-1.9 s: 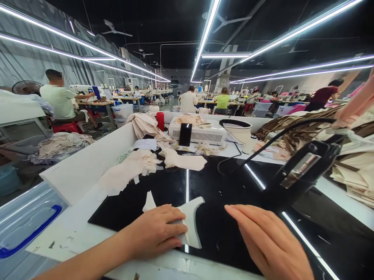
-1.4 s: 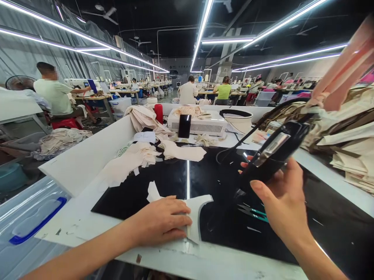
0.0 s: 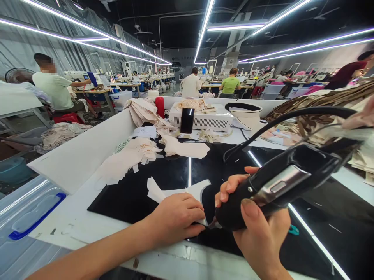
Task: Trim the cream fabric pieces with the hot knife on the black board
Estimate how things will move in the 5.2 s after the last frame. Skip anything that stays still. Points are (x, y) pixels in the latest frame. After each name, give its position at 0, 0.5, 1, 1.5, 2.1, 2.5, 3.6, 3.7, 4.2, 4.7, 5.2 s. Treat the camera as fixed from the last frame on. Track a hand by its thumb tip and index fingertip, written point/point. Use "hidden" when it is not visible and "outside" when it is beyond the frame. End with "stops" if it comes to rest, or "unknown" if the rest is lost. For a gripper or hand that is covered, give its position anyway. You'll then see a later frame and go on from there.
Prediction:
black electric hot knife: (279, 185) (277, 183) (266, 184) (268, 186) (268, 187) (264, 187) (262, 184) (263, 183) (264, 183) (259, 184) (290, 170)
curved cream fabric piece: (182, 198) (182, 198) (182, 198) (181, 197) (182, 198) (182, 197) (180, 197) (180, 197) (180, 197) (181, 198) (182, 215)
left hand: (205, 227)/(203, 224) (204, 220)/(202, 226) (203, 219)/(203, 224) (200, 215)/(204, 217) (201, 227)/(204, 223) (202, 228)/(203, 220) (200, 228)/(203, 221) (200, 227)/(203, 222) (199, 228)/(202, 222) (199, 227)/(204, 221) (194, 250)/(198, 247)
right hand: (239, 194)/(246, 173) (237, 189)/(247, 170) (229, 190)/(242, 171) (229, 191)/(242, 173) (229, 192)/(242, 173) (229, 191)/(242, 173) (229, 186)/(242, 170) (228, 186)/(241, 170) (230, 185)/(241, 170) (224, 186)/(237, 171) (243, 173)/(255, 168)

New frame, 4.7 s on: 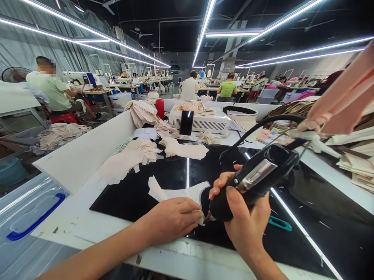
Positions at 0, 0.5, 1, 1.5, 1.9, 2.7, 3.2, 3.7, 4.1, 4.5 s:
black electric hot knife: (255, 179) (274, 168) (267, 167) (264, 168) (264, 166) (272, 169) (269, 174) (271, 176) (273, 176) (256, 168)
curved cream fabric piece: (182, 197) (184, 213) (180, 211) (179, 210) (179, 210) (179, 210) stops
left hand: (199, 225)/(204, 219) (195, 245)/(199, 243) (210, 223)/(216, 217) (207, 221)/(212, 213) (205, 220)/(209, 212) (206, 219)/(210, 213) (205, 212)/(212, 211) (198, 213)/(204, 217) stops
right hand: (224, 184)/(235, 170) (241, 171)/(251, 167) (239, 171)/(248, 166) (236, 172)/(248, 167) (236, 170)/(246, 165) (242, 172)/(252, 162) (239, 177)/(249, 172) (240, 179)/(252, 168) (243, 179)/(254, 166) (232, 171)/(242, 160)

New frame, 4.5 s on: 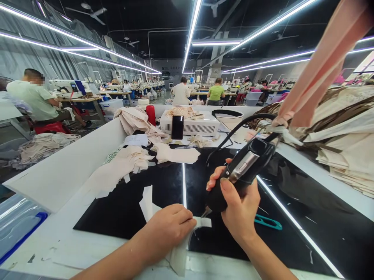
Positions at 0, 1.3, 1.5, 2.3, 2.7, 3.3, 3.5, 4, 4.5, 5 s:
black electric hot knife: (241, 171) (246, 178) (241, 179) (255, 185) (261, 193) (263, 198) (264, 199) (248, 191) (249, 192) (248, 195)
curved cream fabric piece: (174, 222) (173, 224) (173, 224) (172, 227) (171, 226) (170, 227) (170, 227) (170, 215) stops
left hand: (189, 222)/(197, 225) (190, 226)/(195, 227) (190, 226)/(196, 227) (178, 227)/(193, 228) (176, 233)/(189, 233) (181, 233)/(190, 238) (179, 232)/(188, 238) (181, 219)/(187, 226) (176, 222)/(183, 225) (175, 220)/(180, 228)
right hand: (219, 176)/(228, 164) (225, 181)/(232, 167) (219, 184)/(227, 169) (226, 188)/(236, 174) (228, 197)/(240, 182) (229, 203)/(242, 186) (229, 203)/(240, 193) (217, 194)/(229, 187) (216, 198)/(229, 191) (214, 199)/(227, 192)

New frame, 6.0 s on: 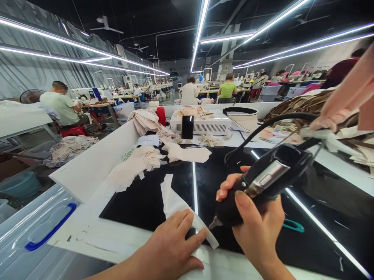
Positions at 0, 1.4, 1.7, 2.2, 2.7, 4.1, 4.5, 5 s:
black electric hot knife: (263, 181) (235, 172) (235, 172) (236, 173) (234, 171) (227, 169) (221, 168) (229, 166)
left hand: (206, 276)/(206, 230) (202, 267)/(206, 231) (200, 267)/(204, 232) (199, 268)/(204, 231) (197, 268)/(203, 232) (196, 263)/(196, 227) (196, 267)/(197, 229) (175, 224)/(188, 219)
right hand: (231, 187)/(240, 172) (212, 178)/(221, 169) (211, 179)/(221, 171) (215, 180)/(223, 170) (210, 177)/(219, 173) (204, 175)/(213, 172) (201, 173)/(210, 172) (207, 172)/(216, 171)

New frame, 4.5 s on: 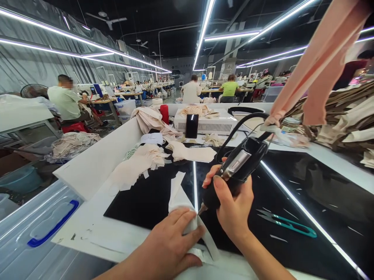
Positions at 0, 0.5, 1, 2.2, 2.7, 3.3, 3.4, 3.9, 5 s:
black electric hot knife: (235, 169) (244, 168) (288, 186) (310, 199) (311, 198) (311, 196) (311, 195) (304, 187) (273, 177)
curved cream fabric piece: (186, 212) (187, 213) (195, 217) (198, 220) (197, 218) (195, 215) stops
left hand: (204, 270)/(204, 230) (181, 225)/(195, 220) (193, 230)/(197, 230) (216, 236)/(223, 239) (226, 243)/(229, 246) (213, 235)/(225, 239) (212, 235)/(225, 240) (212, 235)/(223, 239) (208, 234)/(221, 238)
right hand: (212, 173)/(222, 173) (220, 173)/(229, 172) (256, 191)/(262, 174) (270, 204)/(277, 185) (271, 203)/(276, 185) (269, 202)/(274, 184) (269, 203)/(274, 183) (266, 192)/(272, 177) (243, 180)/(251, 169)

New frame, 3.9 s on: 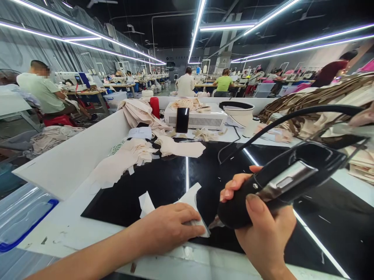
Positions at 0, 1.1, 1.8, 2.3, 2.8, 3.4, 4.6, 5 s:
black electric hot knife: (282, 184) (253, 173) (263, 182) (264, 182) (249, 175) (241, 171) (244, 172) (241, 170)
curved cream fabric piece: (178, 210) (177, 211) (178, 236) (178, 237) (177, 237) (178, 237) (176, 233) (175, 233)
left hand: (194, 231)/(205, 234) (190, 229)/(203, 233) (193, 225)/(195, 221) (190, 232)/(196, 226) (189, 232)/(197, 226) (189, 231)/(195, 224) (182, 216)/(189, 217) (182, 216)/(189, 218)
right hand: (244, 189)/(252, 173) (223, 177)/(233, 165) (229, 188)/(238, 172) (228, 190)/(238, 173) (220, 179)/(229, 166) (214, 174)/(224, 163) stops

